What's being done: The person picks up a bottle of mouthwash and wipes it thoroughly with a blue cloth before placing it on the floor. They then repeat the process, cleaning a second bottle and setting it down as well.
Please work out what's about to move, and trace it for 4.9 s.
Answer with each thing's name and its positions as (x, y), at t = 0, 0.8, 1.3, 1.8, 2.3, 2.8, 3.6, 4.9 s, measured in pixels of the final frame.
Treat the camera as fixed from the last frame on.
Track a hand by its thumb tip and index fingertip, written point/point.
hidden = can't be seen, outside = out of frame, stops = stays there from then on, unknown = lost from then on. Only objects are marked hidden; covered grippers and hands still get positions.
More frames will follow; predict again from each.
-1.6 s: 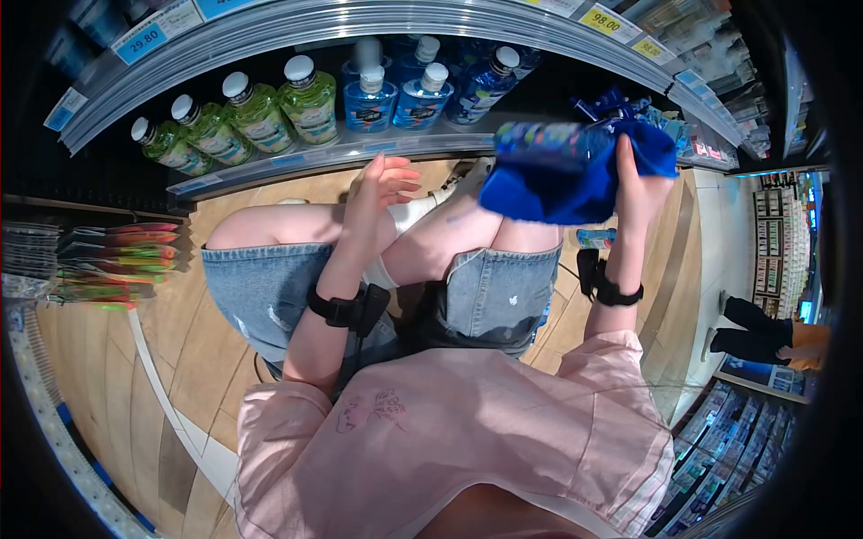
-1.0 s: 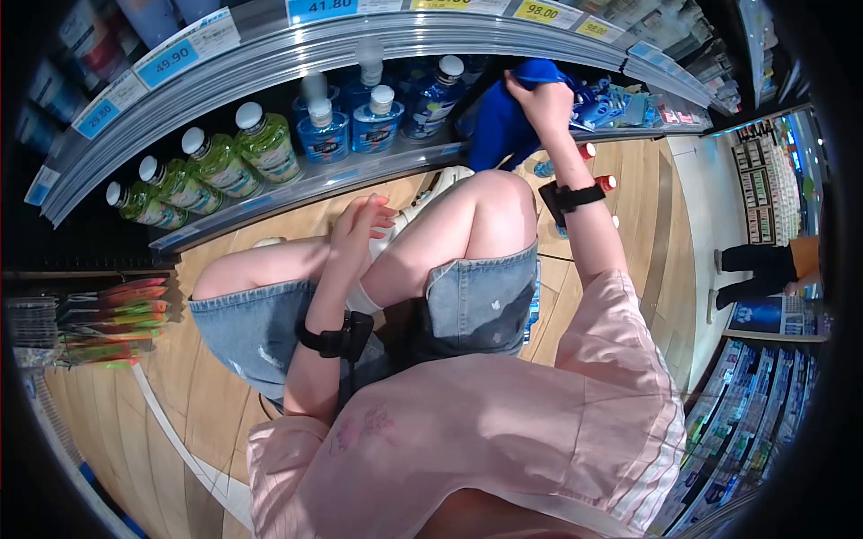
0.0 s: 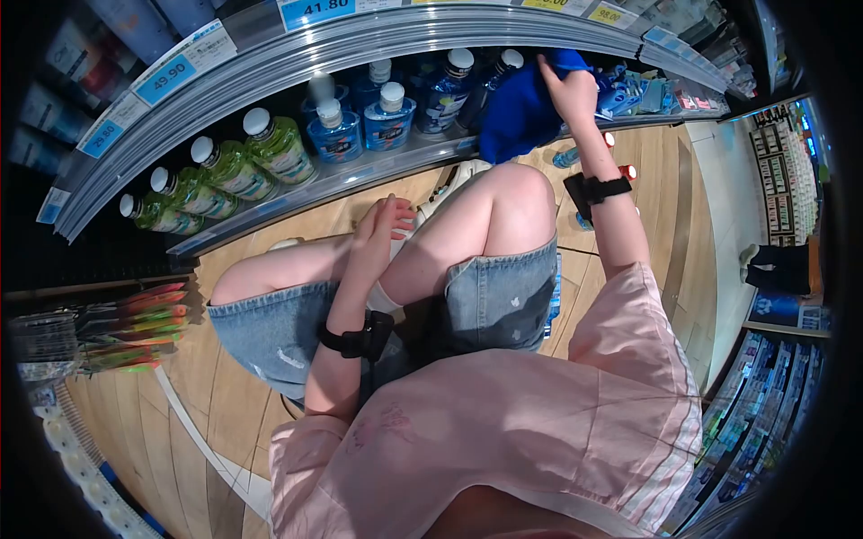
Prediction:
blue cloth: (523, 110) (523, 130) (535, 128) (532, 119) (518, 119) (533, 122) (522, 123) (487, 131)
dark blue mouthwash bottle with white cap: (485, 94) (486, 93) (491, 92) (495, 91) (488, 90) (503, 90) (489, 92) (496, 91)
left hand: (389, 198)/(406, 206) (395, 199)/(409, 207) (398, 201)/(410, 208) (403, 209)/(406, 210) (406, 208)/(406, 209) (406, 208)/(408, 209) (407, 210)/(408, 212) (391, 197)/(406, 208)
right hand: (539, 60)/(554, 63) (509, 108)/(523, 73) (522, 92)/(527, 74) (554, 67)/(542, 59) (499, 53)/(521, 36) (533, 70)/(523, 48) (510, 73)/(505, 45) (461, 73)/(467, 48)

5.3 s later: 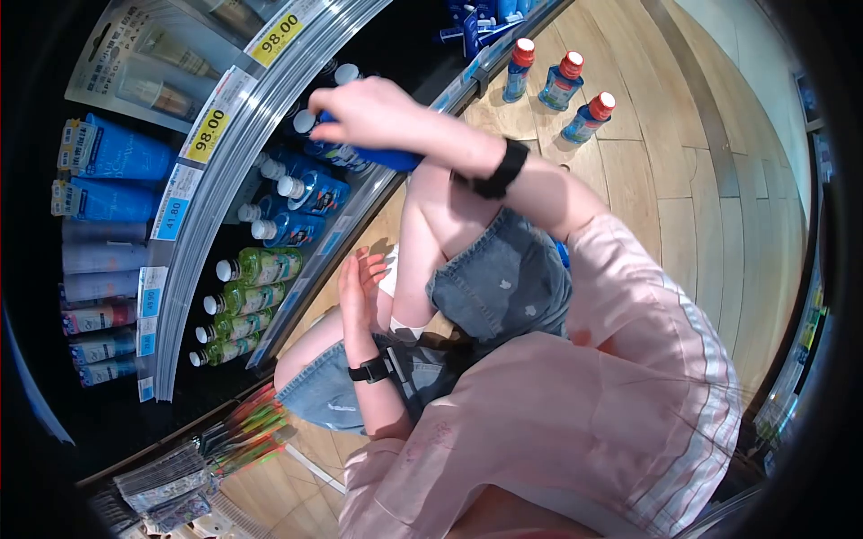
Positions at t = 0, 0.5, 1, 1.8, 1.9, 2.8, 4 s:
blue cloth: (382, 154) (326, 306) (363, 280) (427, 266) (445, 246) (604, 128) (374, 277)
Colgate mouthwash bottle with red cap: (587, 120) (587, 120) (587, 120) (587, 120) (587, 120) (573, 135) (406, 233)
left hand: (352, 255)/(367, 249) (300, 317)/(291, 303) (315, 303)/(313, 299) (315, 308)/(296, 282) (332, 291)/(310, 268) (345, 279)/(337, 264) (389, 310)/(337, 273)
right hand: (317, 139)/(323, 113) (309, 274)/(284, 209) (388, 294)/(402, 283) (431, 267)/(414, 243) (441, 246)/(427, 222) (583, 118)/(592, 111) (316, 284)/(309, 259)

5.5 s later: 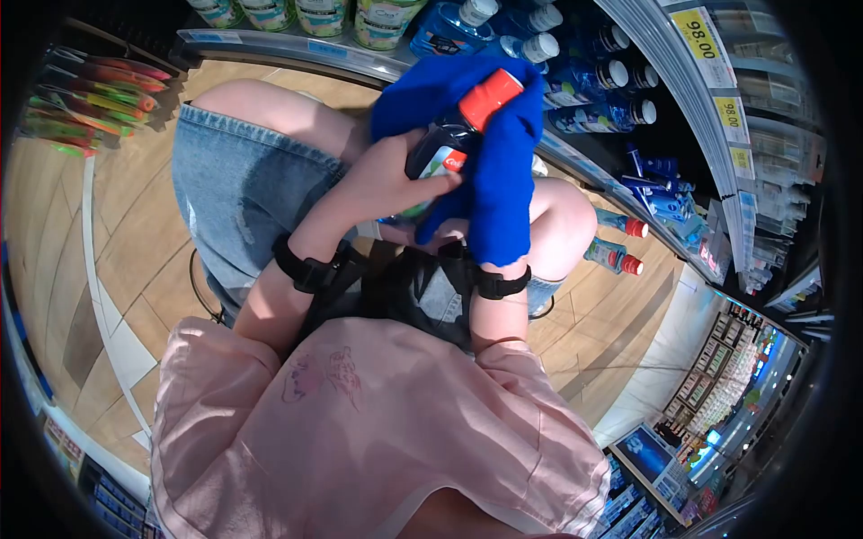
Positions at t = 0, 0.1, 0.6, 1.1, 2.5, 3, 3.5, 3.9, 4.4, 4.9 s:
blue cloth: (496, 155) (480, 161) (479, 166) (533, 194) (524, 212) (524, 188) (495, 175) (501, 195) (413, 200) (464, 194)
Colgate mouthwash bottle with red cap: (448, 146) (444, 136) (449, 140) (503, 161) (502, 175) (499, 136) (477, 110) (488, 135) (430, 162) (410, 148)
left hand: (453, 185)/(445, 150) (442, 168)/(423, 128) (436, 172)/(439, 114) (451, 184)/(453, 172) (429, 178)/(438, 157) (442, 178)/(437, 138) (449, 165)/(425, 121) (392, 117)/(403, 116) (390, 101)/(412, 84) (409, 109)/(388, 82)
right hand: (472, 97)/(486, 66) (457, 92)/(474, 60) (451, 104)/(469, 67) (566, 168)/(540, 134) (560, 149)/(540, 119) (542, 125)/(525, 97) (520, 125)/(494, 92) (520, 114)/(491, 83) (449, 166)/(439, 124) (447, 143)/(427, 113)

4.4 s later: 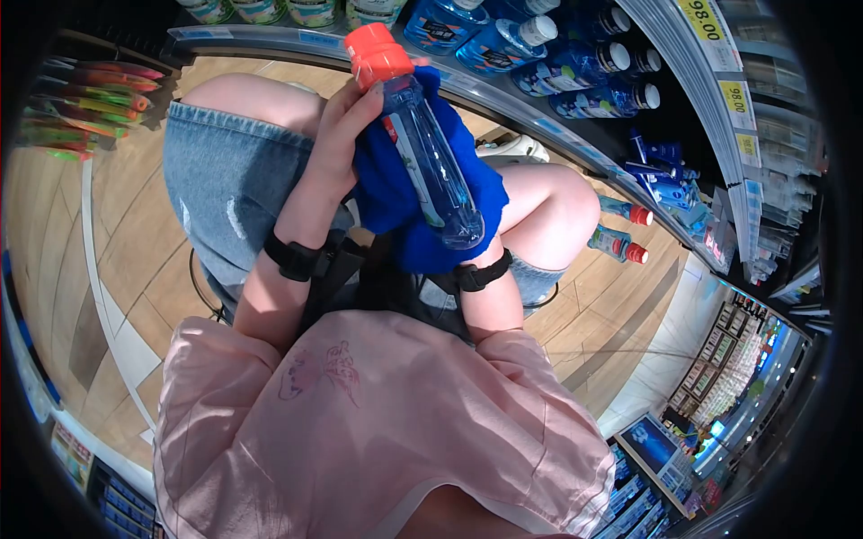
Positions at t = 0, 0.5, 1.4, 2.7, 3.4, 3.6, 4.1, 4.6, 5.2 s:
blue cloth: (405, 189) (462, 182) (455, 181) (458, 164) (490, 174) stops
Colgate mouthwash bottle with red cap: (421, 148) (402, 135) (397, 125) (315, 95) (412, 176) (440, 188) (681, 254) (677, 146) (664, 108)
left hand: (379, 87)/(403, 69) (400, 94)/(379, 69) (406, 106)/(364, 36) (306, 64)/(302, 26) (422, 207)/(424, 146) (445, 236)/(467, 173) (447, 181)/(469, 121) (449, 172)/(464, 138) (444, 166)/(471, 133)
right hand: (443, 153)/(432, 109) (441, 128)/(420, 99) (438, 116)/(415, 86) (498, 126)/(483, 99) (590, 251)/(593, 237) (487, 263)/(548, 184) (696, 277)/(713, 271) (684, 144)/(696, 149) (678, 97)/(690, 93)

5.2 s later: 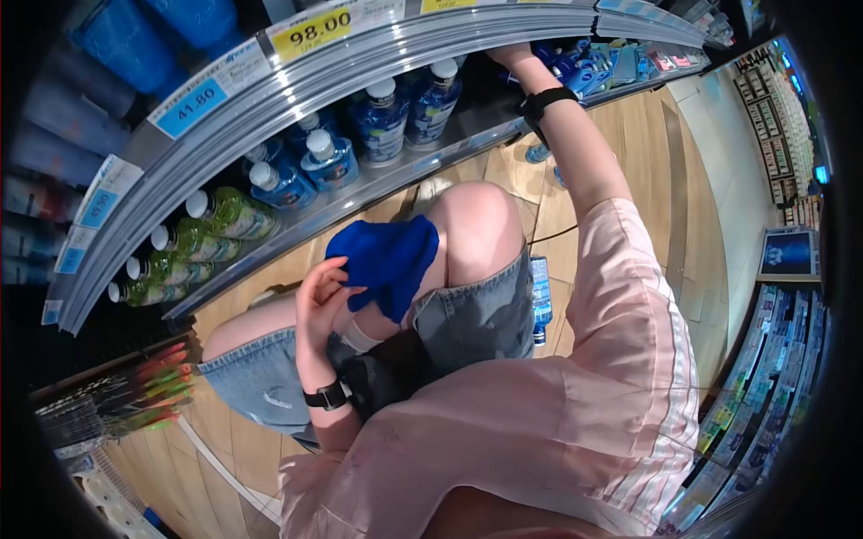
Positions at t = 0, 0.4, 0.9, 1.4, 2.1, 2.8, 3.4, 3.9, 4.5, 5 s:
blue cloth: (386, 260) (386, 260) (386, 260) (386, 260) (386, 260) (371, 217) (353, 251) (390, 265) (383, 268) (349, 273)
Colgate mouthwash bottle with red cap: (463, 53) (442, 43) stops
Colgate mouthwash bottle with red cap: (561, 175) (561, 175) (579, 173) (558, 196) (314, 270) (303, 255) (356, 260) (396, 311) (356, 250) (319, 237)
left hand: (349, 291)/(343, 259) (344, 287)/(338, 270) (336, 295)/(332, 267) (335, 296)/(319, 258) (341, 321)/(322, 286) (330, 295)/(317, 270) (365, 319)/(355, 278) (360, 368)/(371, 307) (355, 302)/(339, 272) (332, 283)/(309, 258)
right hand: (472, 23)/(477, 7) (589, 85)/(597, 75) (594, 158)/(601, 148) (631, 157)/(632, 132) (284, 267)/(259, 201) (391, 177)/(345, 184) (336, 293)/(325, 231) (396, 278)/(366, 256) (373, 214)/(334, 214) (322, 266)/(325, 211)

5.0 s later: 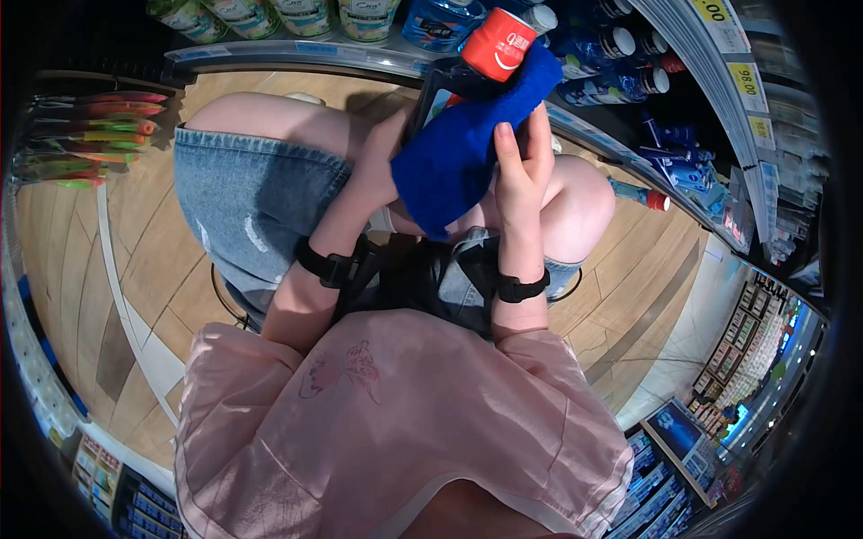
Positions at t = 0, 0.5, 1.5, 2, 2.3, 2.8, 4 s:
blue cloth: (465, 151) (489, 148) (479, 158) (513, 152) (518, 168) (512, 175) (457, 175)
Colgate mouthwash bottle with red cap: (465, 92) (486, 184) (498, 150) (484, 184) (470, 195) (479, 232) (461, 116)
left hand: (445, 146)/(438, 101) (453, 232)/(469, 195) (461, 188)/(457, 144) (447, 236)/(469, 194) (454, 239)/(470, 202) (443, 265)/(457, 225) (456, 167)/(450, 119)
right hand: (498, 126)/(523, 79) (545, 192)/(508, 121) (528, 153)/(540, 110) (581, 150)/(593, 111) (594, 139)/(575, 116) (615, 197)/(613, 159) (468, 127)/(485, 96)

